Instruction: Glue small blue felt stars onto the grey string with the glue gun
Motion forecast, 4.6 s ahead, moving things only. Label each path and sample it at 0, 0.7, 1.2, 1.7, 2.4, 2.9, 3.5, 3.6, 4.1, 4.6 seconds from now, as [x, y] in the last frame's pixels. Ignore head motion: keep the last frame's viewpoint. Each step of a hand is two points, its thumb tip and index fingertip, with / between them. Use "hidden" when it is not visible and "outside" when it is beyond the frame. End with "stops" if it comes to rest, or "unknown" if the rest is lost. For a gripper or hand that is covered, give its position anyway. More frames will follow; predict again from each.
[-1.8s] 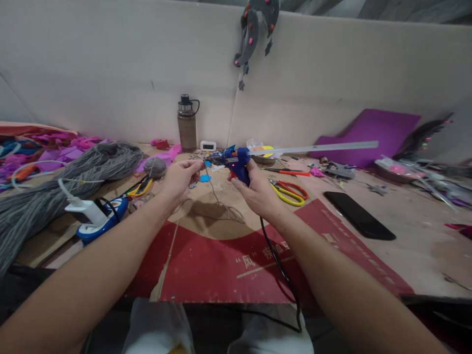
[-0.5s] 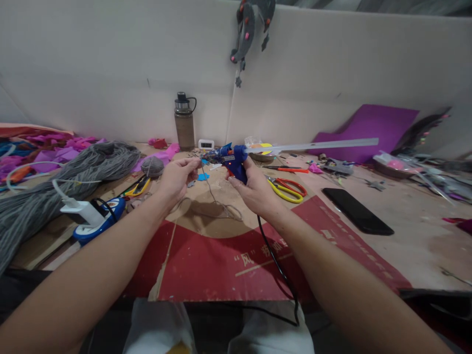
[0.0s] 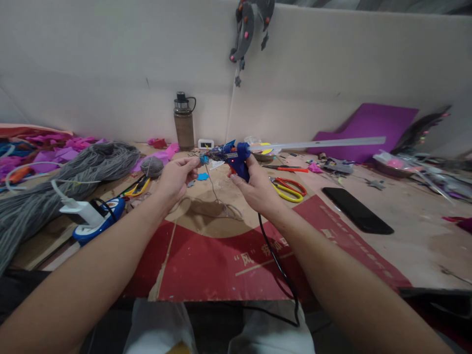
small blue felt star on grey string: [204, 159] [205, 160] [205, 160] [203, 158] [203, 156] [219, 164] [217, 167] [218, 167] [219, 170] [222, 174]
blue hot glue gun: [237, 156] [237, 156] [237, 155] [241, 155] [239, 183] hidden hidden hidden hidden hidden
left hand: [203, 158]/[199, 163] [202, 159]/[199, 163] [202, 159]/[199, 162] [199, 159]/[198, 162] [199, 157]/[198, 159] [213, 163]/[213, 167] [215, 162]/[212, 164] [215, 163]/[214, 163] [218, 165]/[216, 168] [223, 170]/[221, 173]
right hand: [231, 173]/[229, 151] [231, 173]/[229, 153] [231, 173]/[229, 151] [233, 172]/[232, 158] [240, 176]/[248, 179] [218, 174]/[228, 165] [223, 170]/[225, 175] [223, 169]/[225, 174] [226, 167]/[230, 163] [226, 170]/[224, 171]

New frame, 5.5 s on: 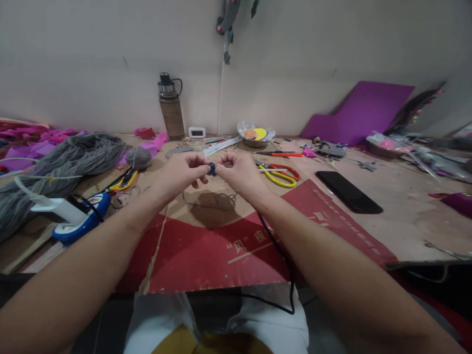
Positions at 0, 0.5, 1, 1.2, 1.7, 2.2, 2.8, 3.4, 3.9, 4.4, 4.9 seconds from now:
small blue felt star on grey string: [212, 169] [209, 169] [209, 165] [210, 166] [213, 171] [210, 172] [206, 163] [189, 150] [174, 143] [167, 145] [181, 152]
blue hot glue gun: hidden hidden hidden hidden hidden hidden hidden [234, 174] [233, 173] [256, 131] [220, 147]
left hand: [213, 169]/[213, 168] [208, 168]/[207, 169] [207, 163]/[206, 165] [209, 164]/[208, 166] [213, 167]/[212, 173] [208, 170]/[209, 171] [205, 160]/[203, 161] [184, 148]/[183, 149] [170, 141]/[168, 142] [163, 145]/[161, 144] [179, 151]/[176, 152]
right hand: [214, 168]/[216, 169] [212, 170]/[214, 160] [214, 163]/[218, 167] [214, 162]/[219, 167] [218, 167]/[219, 170] [213, 169]/[215, 167] [211, 165]/[212, 177] [193, 199]/[199, 206] [234, 183]/[238, 181] [244, 148]/[249, 143] [215, 165]/[213, 158]

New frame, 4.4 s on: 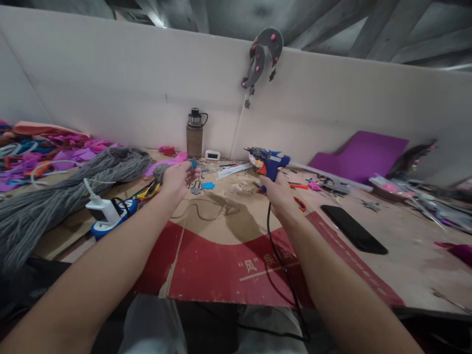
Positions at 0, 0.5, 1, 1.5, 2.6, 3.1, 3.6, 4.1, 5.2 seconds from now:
small blue felt star on grey string: [195, 164] [205, 172] [207, 173] [208, 174] [207, 173] [207, 170] [214, 173] [225, 179] [229, 183]
blue hot glue gun: [271, 162] [243, 172] [237, 176] [236, 176] [236, 175] [248, 182] [262, 193] stops
left hand: [191, 164]/[191, 163] [204, 170]/[201, 171] [208, 170]/[204, 171] [209, 170]/[205, 171] [208, 170]/[204, 171] [204, 169]/[201, 171] [212, 172]/[207, 174] [222, 179]/[220, 178] [229, 182]/[227, 181]
right hand: [260, 175]/[264, 171] [236, 187]/[234, 180] [233, 190]/[230, 181] [233, 191]/[230, 180] [233, 191]/[229, 178] [245, 190]/[244, 190] [246, 184]/[248, 184] [226, 187]/[237, 178] [232, 182]/[234, 190]

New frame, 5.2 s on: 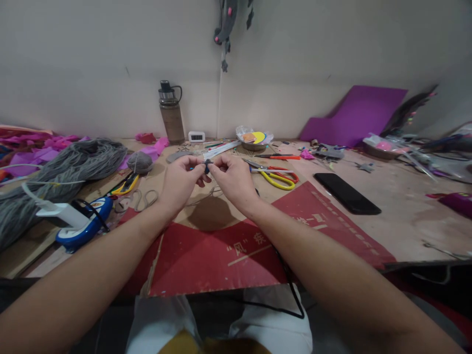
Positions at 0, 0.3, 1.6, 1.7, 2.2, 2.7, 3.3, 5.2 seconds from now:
small blue felt star on grey string: [207, 166] [209, 168] [207, 169] [209, 171] [213, 173] [212, 176] [203, 168] [185, 152]
left hand: [207, 165]/[205, 164] [213, 168]/[208, 165] [209, 168]/[207, 170] [211, 168]/[208, 171] [212, 169]/[210, 170] [211, 170]/[210, 173] [202, 166]/[201, 168] [183, 153]/[181, 156]
right hand: [211, 165]/[214, 173] [213, 165]/[215, 173] [211, 167]/[212, 161] [212, 168]/[209, 165] [216, 171]/[216, 176] [214, 173]/[217, 179] [210, 175]/[212, 173] [238, 176]/[239, 178]

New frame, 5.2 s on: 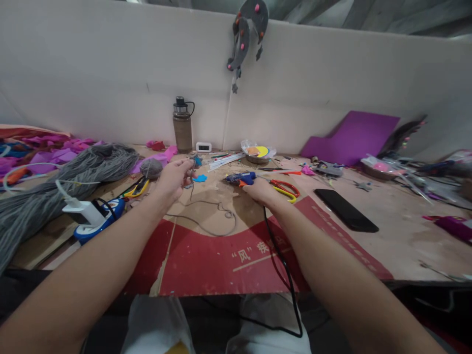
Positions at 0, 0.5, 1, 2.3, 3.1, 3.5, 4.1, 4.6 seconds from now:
small blue felt star on grey string: [197, 161] [198, 168] [199, 168] [200, 168] [200, 169] [194, 166] [205, 169] [214, 174]
blue hot glue gun: [245, 179] [242, 160] [227, 163] [226, 165] [227, 165] [241, 161] [237, 181] hidden
left hand: [195, 161]/[193, 164] [197, 169]/[196, 170] [197, 169]/[196, 169] [199, 168]/[197, 170] [199, 169]/[197, 171] [194, 167]/[191, 169] [201, 168]/[201, 170] [213, 174]/[209, 174]
right hand: [243, 186]/[244, 188] [233, 171]/[235, 165] [224, 179]/[222, 167] [224, 180]/[220, 168] [224, 181]/[220, 166] [235, 171]/[233, 171] [232, 172]/[236, 174] [219, 180]/[223, 176]

